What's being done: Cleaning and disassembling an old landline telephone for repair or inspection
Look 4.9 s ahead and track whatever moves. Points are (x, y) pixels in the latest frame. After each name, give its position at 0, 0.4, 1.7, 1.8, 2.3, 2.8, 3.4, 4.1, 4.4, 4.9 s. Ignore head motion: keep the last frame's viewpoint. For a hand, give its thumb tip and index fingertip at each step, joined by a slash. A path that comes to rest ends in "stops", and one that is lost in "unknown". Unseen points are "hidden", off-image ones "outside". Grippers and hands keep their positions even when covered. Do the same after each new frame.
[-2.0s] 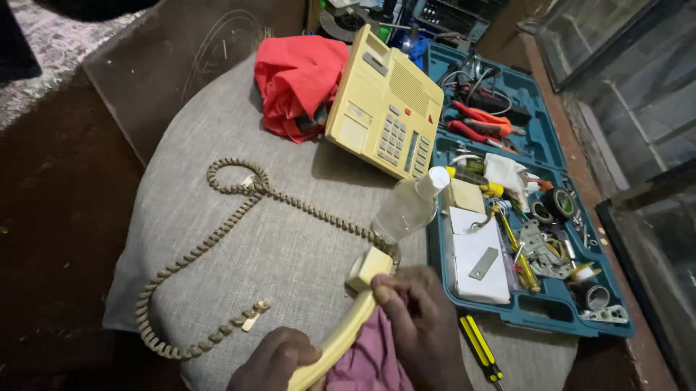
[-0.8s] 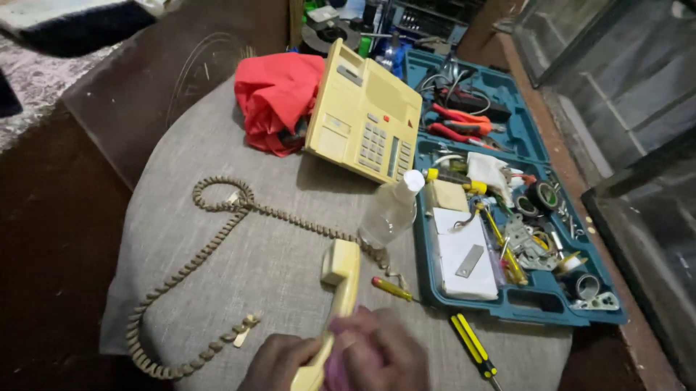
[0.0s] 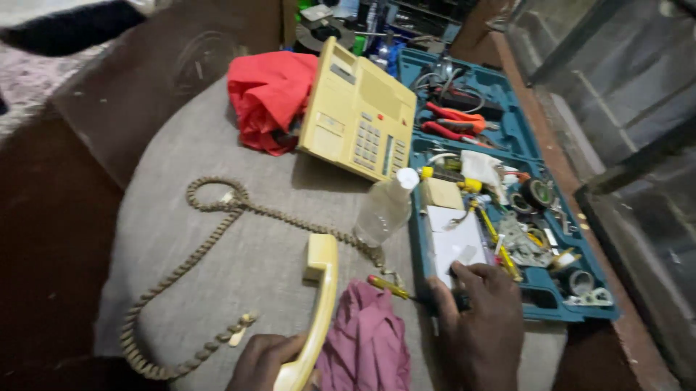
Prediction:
cream telephone handset: (320, 315) (322, 313) (319, 330) stops
flat metal blade: (464, 257) (447, 257) (348, 266) (347, 264) (346, 275) (341, 290) (329, 321) (343, 294) (337, 295) (334, 299)
left hand: (314, 372)/(304, 334) (308, 376)/(306, 327) (296, 375)/(299, 350) (292, 371)/(294, 351) (300, 370)/(304, 354) (303, 385)/(303, 347) (291, 382)/(297, 347) (284, 377)/(303, 341) (288, 369)/(303, 345) (290, 367)/(291, 363)
right hand: (433, 283)/(453, 267) (440, 286)/(445, 275) (360, 269)/(358, 282) (357, 266)/(357, 280) (356, 279)/(354, 289) (351, 289)/(356, 310) (329, 320)/(345, 334) (354, 302)/(354, 308) (351, 300)/(355, 307) (348, 310)/(353, 315)

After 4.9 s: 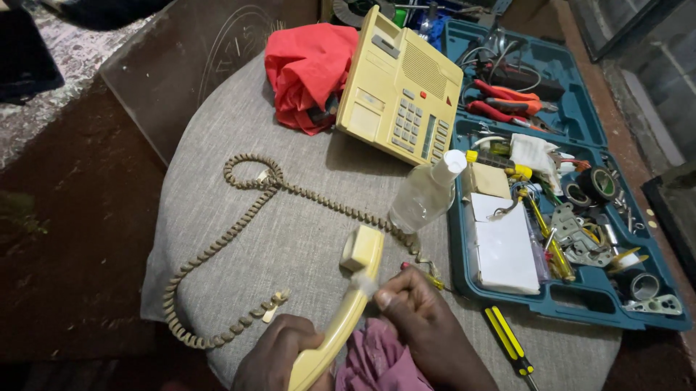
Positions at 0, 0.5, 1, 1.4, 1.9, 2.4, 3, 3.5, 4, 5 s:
cream telephone handset: (348, 310) (350, 306) (350, 308) (350, 307) (346, 305) (349, 302) (357, 289) (375, 285) (357, 293) (342, 285)
pink cloth: (376, 361) (376, 361) (376, 361) (376, 361) (376, 361) (376, 361) (343, 343) (360, 345) (367, 355) (378, 313)
flat metal blade: (367, 286) (362, 296) (365, 289) (361, 295) (388, 264) hidden hidden hidden hidden (634, 240)
left hand: (319, 349)/(321, 346) (318, 349)/(320, 342) (313, 365)/(320, 340) (313, 350)/(321, 341) (309, 366)/(318, 342) (330, 353)/(324, 330) (278, 313)/(337, 318) (304, 326)/(342, 332) (282, 316)/(329, 325) unknown
right hand: (379, 297)/(384, 303) (375, 303)/(382, 307) (384, 303)/(386, 305) (375, 314)/(379, 304) (403, 280)/(406, 275) (436, 355)/(434, 333) (311, 366)/(319, 357) (359, 314)/(355, 301) (382, 303)/(381, 304) (622, 260)/(620, 249)

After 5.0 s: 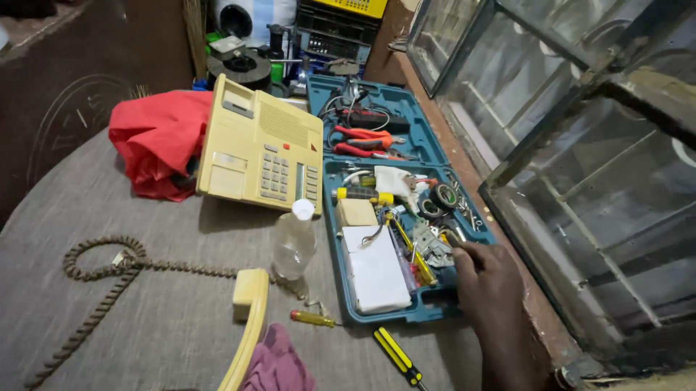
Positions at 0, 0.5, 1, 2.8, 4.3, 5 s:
cream telephone handset: (227, 348) (221, 346) (222, 301) (218, 316) (203, 363) (206, 388)
pink cloth: (276, 364) (259, 376) (205, 348) outside outside outside
flat metal blade: (451, 238) (440, 248) stops
coiled beige phone cord: (109, 300) (109, 300) (109, 300) (109, 300) (100, 312) (101, 315)
right hand: (460, 253)/(460, 244) (267, 389)/(270, 365) (185, 347)/(207, 290) outside (179, 341)/(195, 342) (170, 365)/(170, 369)

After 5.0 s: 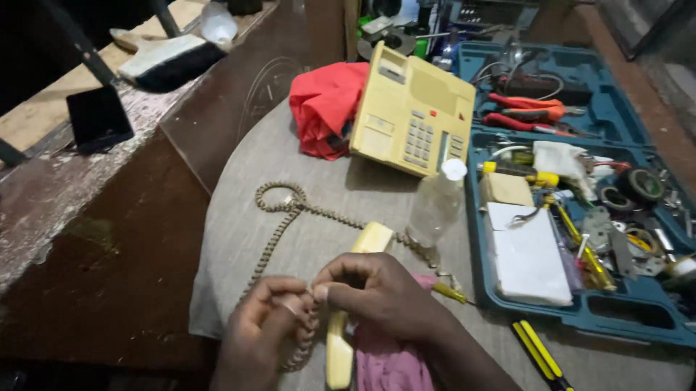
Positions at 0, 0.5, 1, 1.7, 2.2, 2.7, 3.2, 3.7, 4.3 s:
cream telephone handset: (341, 320) (344, 322) (312, 274) (290, 184) (299, 191) (301, 190) (298, 187) stops
coiled beige phone cord: (272, 244) (283, 234) (346, 320) (354, 320) (358, 317) (359, 310) (362, 314) stops
left hand: (306, 297)/(309, 290) (344, 279)/(337, 289) (314, 261)/(314, 258) (295, 172)/(298, 167) (305, 188)/(304, 178) (305, 184)/(300, 175) (299, 180)/(294, 174) (302, 181)/(297, 175) (301, 180)/(287, 170)
right hand: (318, 291)/(317, 296) (356, 263)/(345, 263) (365, 251)/(359, 245) (362, 241)/(358, 228) (360, 239)/(355, 228) (355, 236)/(348, 227) (364, 242)/(373, 236) (365, 242)/(373, 237) (366, 238)/(381, 238)

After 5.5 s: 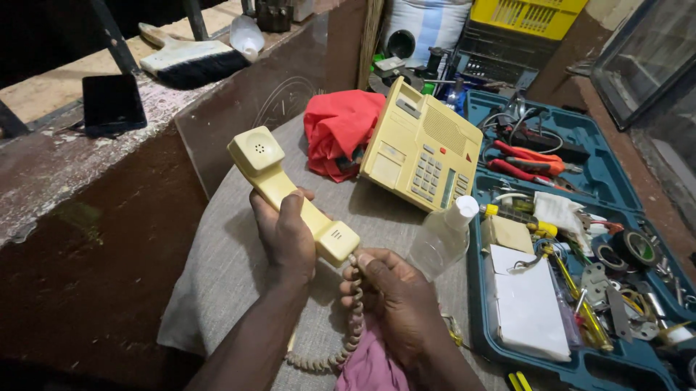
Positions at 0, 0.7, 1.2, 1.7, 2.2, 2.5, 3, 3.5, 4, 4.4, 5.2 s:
cream telephone handset: (294, 200) (296, 203) (298, 203) (302, 202) (300, 198) (299, 198) (291, 198) (293, 200) (300, 202) (312, 207) (318, 208)
coiled beige phone cord: (349, 346) (338, 347) (335, 348) (335, 348) (330, 352) (329, 352) (331, 351) (337, 348) (336, 349) (333, 344) (339, 343)
left hand: (298, 197)/(290, 192) (296, 197)/(288, 193) (298, 196)/(292, 190) (304, 199)/(296, 191) (303, 198)/(296, 189) (301, 196)/(295, 188) (293, 193)/(288, 186) (294, 194)/(289, 184) (303, 197)/(317, 197) (309, 203)/(317, 194) (313, 205)/(331, 210)
right hand: (360, 258)/(356, 260) (349, 266)/(349, 261) (345, 268)/(364, 241) (350, 272)/(366, 242) (348, 272)/(361, 253) (343, 272)/(357, 247) (337, 270)/(339, 267) (344, 268)/(335, 273) (351, 266)/(338, 272) (354, 262)/(337, 263) (351, 261)/(349, 274)

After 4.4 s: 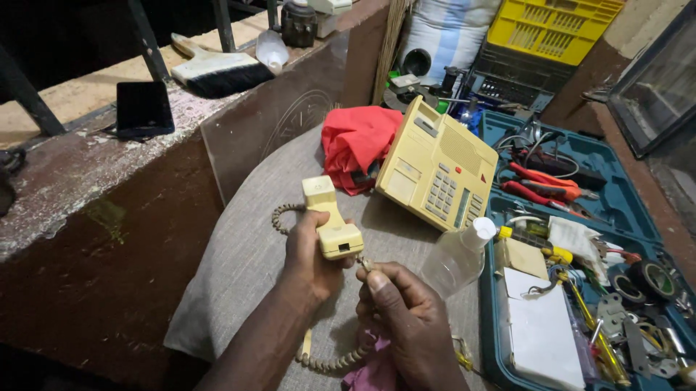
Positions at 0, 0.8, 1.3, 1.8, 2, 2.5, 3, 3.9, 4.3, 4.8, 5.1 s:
coiled beige phone cord: (350, 358) (355, 358) (357, 359) (364, 354) (364, 357) (365, 357) (368, 358) (344, 360) stops
left hand: (329, 216)/(336, 207) (331, 217)/(349, 223) (338, 220)/(350, 218) (336, 219)/(348, 217) (337, 218)/(350, 221) (332, 214)/(334, 204) (329, 214)/(330, 205) (324, 212)/(322, 202) (324, 212)/(322, 200) (330, 213)/(321, 185) (327, 213)/(324, 193)
right hand: (374, 277)/(356, 277) (370, 275)/(368, 289) (371, 277)/(363, 289) (377, 274)/(360, 282) (373, 277)/(358, 282) (368, 281)/(360, 288) (370, 282)/(371, 293) (366, 285)/(368, 277) (365, 287)/(364, 276) (366, 288)/(366, 278) (363, 286)/(367, 284)

